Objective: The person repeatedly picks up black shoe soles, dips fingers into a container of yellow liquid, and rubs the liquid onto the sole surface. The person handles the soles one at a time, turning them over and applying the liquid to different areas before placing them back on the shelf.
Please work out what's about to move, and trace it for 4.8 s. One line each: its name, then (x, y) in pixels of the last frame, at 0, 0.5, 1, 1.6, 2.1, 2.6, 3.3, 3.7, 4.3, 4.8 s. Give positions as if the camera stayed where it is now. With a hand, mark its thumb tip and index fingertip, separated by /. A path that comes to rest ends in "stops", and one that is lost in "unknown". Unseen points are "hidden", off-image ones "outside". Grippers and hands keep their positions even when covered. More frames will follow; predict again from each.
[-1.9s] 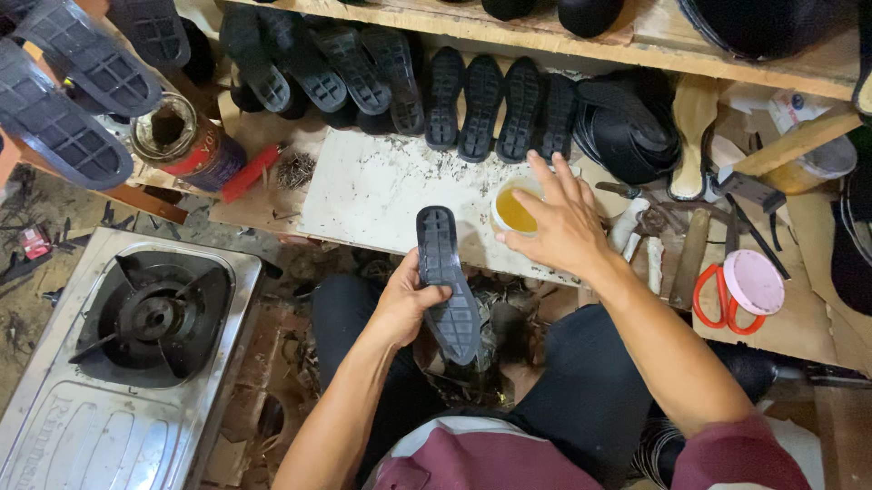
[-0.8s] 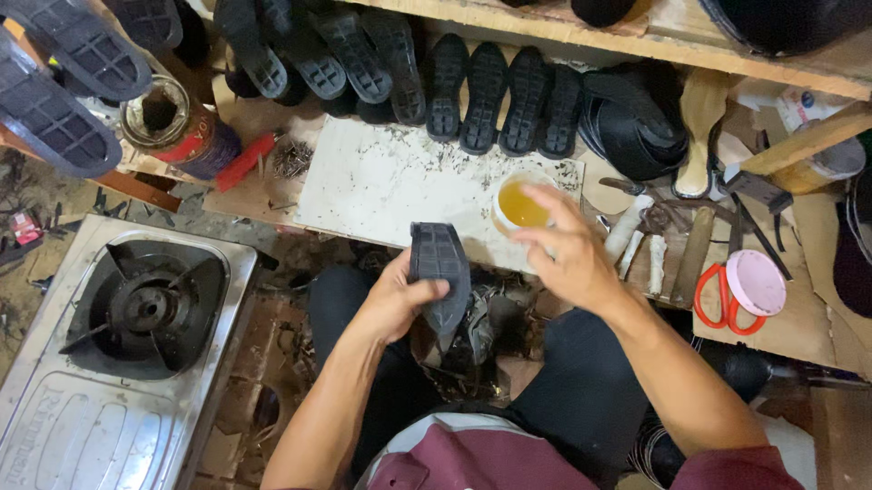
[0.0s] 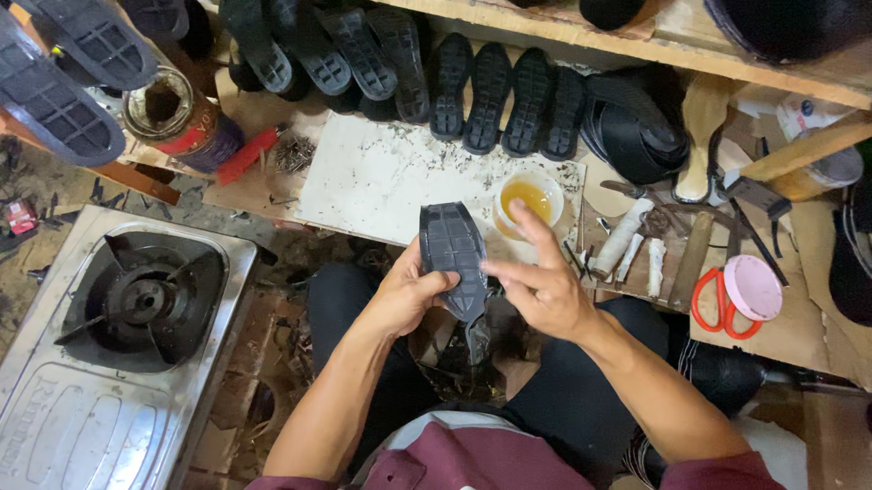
black rubber shoe sole: (454, 259) (447, 236) (471, 269) (469, 326) (448, 342) (436, 340) (434, 338) (432, 255) (392, 281) (420, 306)
left hand: (452, 279)/(457, 235) (455, 254)/(446, 215) (466, 296)/(480, 249) (448, 347)/(483, 311) (411, 367)/(452, 343) (395, 361)/(441, 335) (395, 354)/(445, 319) (325, 268)/(398, 267) (344, 258)/(399, 226) (359, 275)/(425, 240)
right hand: (504, 280)/(483, 270) (505, 285)/(478, 277) (529, 257)/(505, 247) (515, 298)/(501, 234) (507, 349)/(466, 273) (491, 345)/(456, 266) (488, 351)/(468, 263) (488, 322)/(491, 239) (449, 325)/(444, 266) (523, 227)/(542, 228)

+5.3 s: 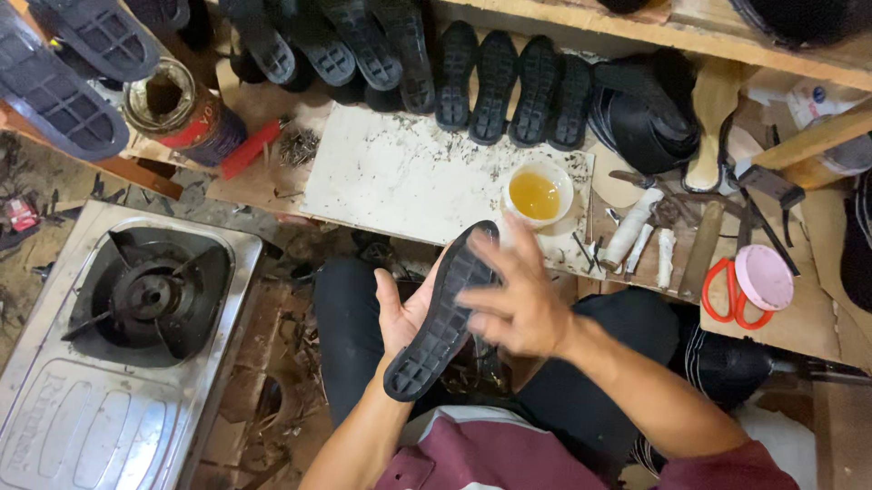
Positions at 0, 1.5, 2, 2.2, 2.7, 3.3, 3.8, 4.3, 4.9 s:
black rubber shoe sole: (441, 310) (454, 260) (446, 237) (431, 232) (415, 221) (652, 91) (744, 112) (659, 133) (427, 235)
left hand: (372, 272)/(463, 246) (381, 216)/(466, 186) (372, 199)/(454, 161) (352, 197)/(422, 154) (358, 219)/(360, 172) (436, 212)/(431, 184) (448, 231)/(444, 205) (453, 235)/(448, 207) (420, 264)/(416, 220)
right hand: (465, 323)/(459, 294) (455, 315)/(449, 281) (436, 327)/(431, 292) (435, 338)/(428, 305) (434, 315)/(453, 253) (689, 127)/(712, 90) (764, 69)/(784, 46) (692, 189)/(706, 141) (479, 324)/(493, 272)

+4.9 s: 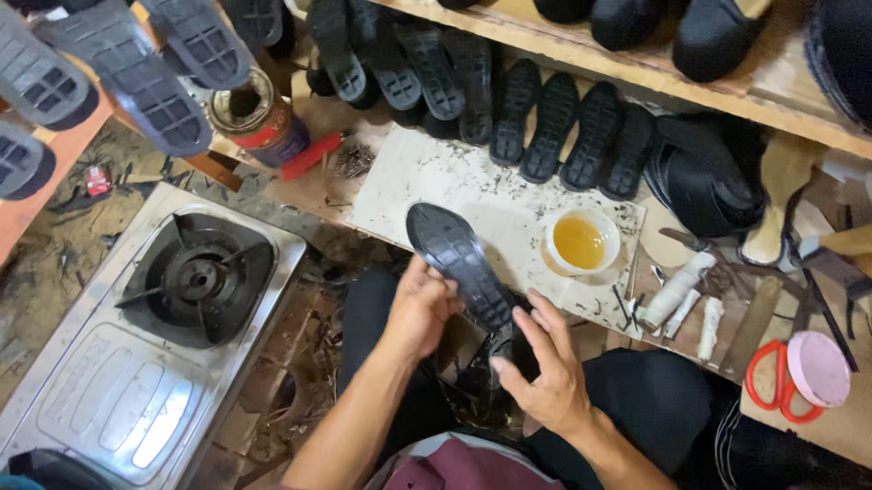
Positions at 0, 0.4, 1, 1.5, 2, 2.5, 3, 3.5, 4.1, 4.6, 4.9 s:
black rubber shoe sole: (461, 263) (384, 184) (359, 49) (380, 75) stops
left hand: (449, 290)/(452, 246) (381, 192)/(376, 158) (353, 25)/(332, 4) (383, 81)/(363, 42) (488, 353)/(503, 263) (587, 478)/(647, 407) outside/(651, 460) (636, 392)/(642, 394) (623, 408)/(635, 401) (626, 456)/(626, 447) (636, 468)/(624, 450)
right hand: (498, 361)/(521, 311) (525, 376)/(540, 333) (509, 391)/(520, 345) (488, 388)/(503, 347) (492, 393)/(513, 282) (569, 377)/(656, 370) outside outside outside outside outside/(566, 483)

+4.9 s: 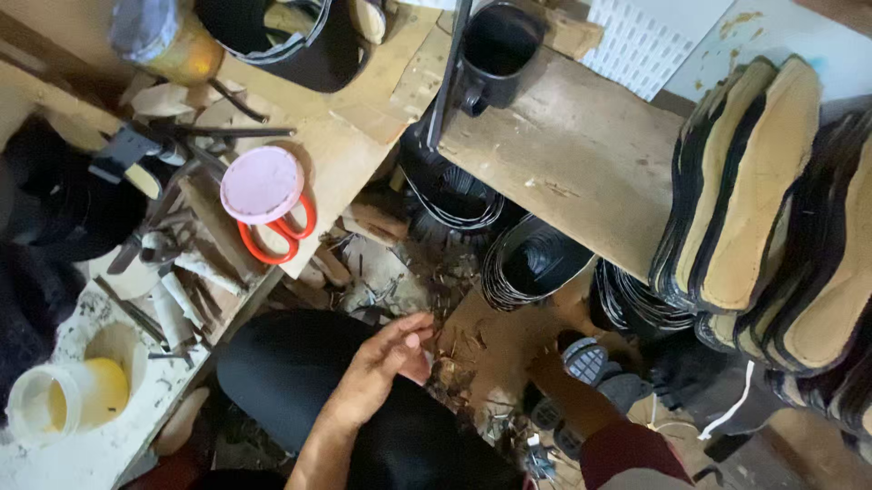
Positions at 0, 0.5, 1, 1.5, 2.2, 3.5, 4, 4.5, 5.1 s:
stack of black shoe soles: (570, 378) (566, 375) (525, 378) (457, 413) outside outside (70, 489) outside outside
left hand: (416, 333)/(426, 313) (436, 341)/(446, 321) (455, 338)/(465, 312) (373, 378)/(360, 315) outside/(245, 476) outside outside outside/(63, 481) outside/(31, 482)
right hand: (500, 386)/(497, 334) (499, 386)/(489, 324) (516, 391)/(498, 318) (492, 397)/(530, 300) (324, 482)/outside (363, 307)/(337, 255) (436, 399)/(424, 347) (358, 310)/(346, 280) (327, 393)/(300, 358)

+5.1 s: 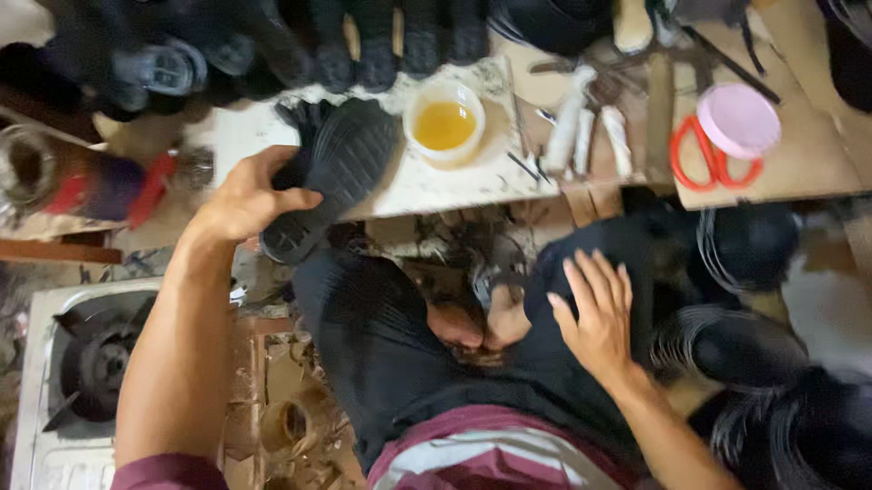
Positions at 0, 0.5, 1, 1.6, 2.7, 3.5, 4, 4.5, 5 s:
stack of black shoe soles: (327, 170) (285, 162) (286, 163) (287, 161) (289, 166) (276, 170) stops
black rubber shoe sole: hidden hidden hidden hidden hidden (380, 190) (386, 221) (430, 248) (437, 234)
left hand: (326, 195)/(304, 143) (278, 187)/(257, 115) (281, 198)/(289, 164) (279, 198)/(283, 169) (337, 210)/(316, 162) (383, 216)/(376, 199) (387, 207)/(394, 191) (435, 228)/(450, 200) (431, 217)/(440, 189)
right hand: (545, 289)/(563, 250) (548, 292)/(554, 257) (536, 293)/(538, 264) (536, 293)/(539, 265) (471, 169)/(477, 134) (446, 182)/(453, 129) (468, 171)/(482, 147) (488, 199)/(459, 174) (483, 218)/(452, 214)

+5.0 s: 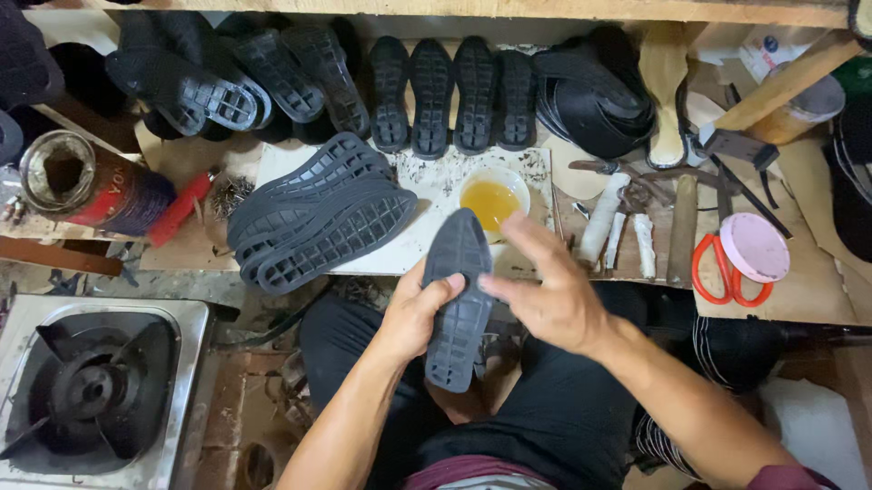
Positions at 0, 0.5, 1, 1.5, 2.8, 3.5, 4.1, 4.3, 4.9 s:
black rubber shoe sole: (458, 299) (445, 265) (427, 274) (447, 270) (424, 254) (406, 234) (480, 313) (454, 302) (448, 307)
left hand: (455, 282)/(466, 255) (463, 308)/(466, 270) (439, 309)/(437, 260) (456, 314)/(463, 256) (438, 284)/(434, 231) (444, 267)/(416, 217) (460, 342)/(465, 283) (445, 312)/(447, 267) (439, 305)/(440, 258)
right hand: (508, 293)/(483, 287) (484, 304)/(480, 250) (492, 237)/(507, 218) (506, 293)/(485, 290) (496, 292)/(473, 264) (490, 298)/(485, 267) (494, 273)/(481, 212) (477, 240)/(482, 198) (504, 271)/(497, 253)

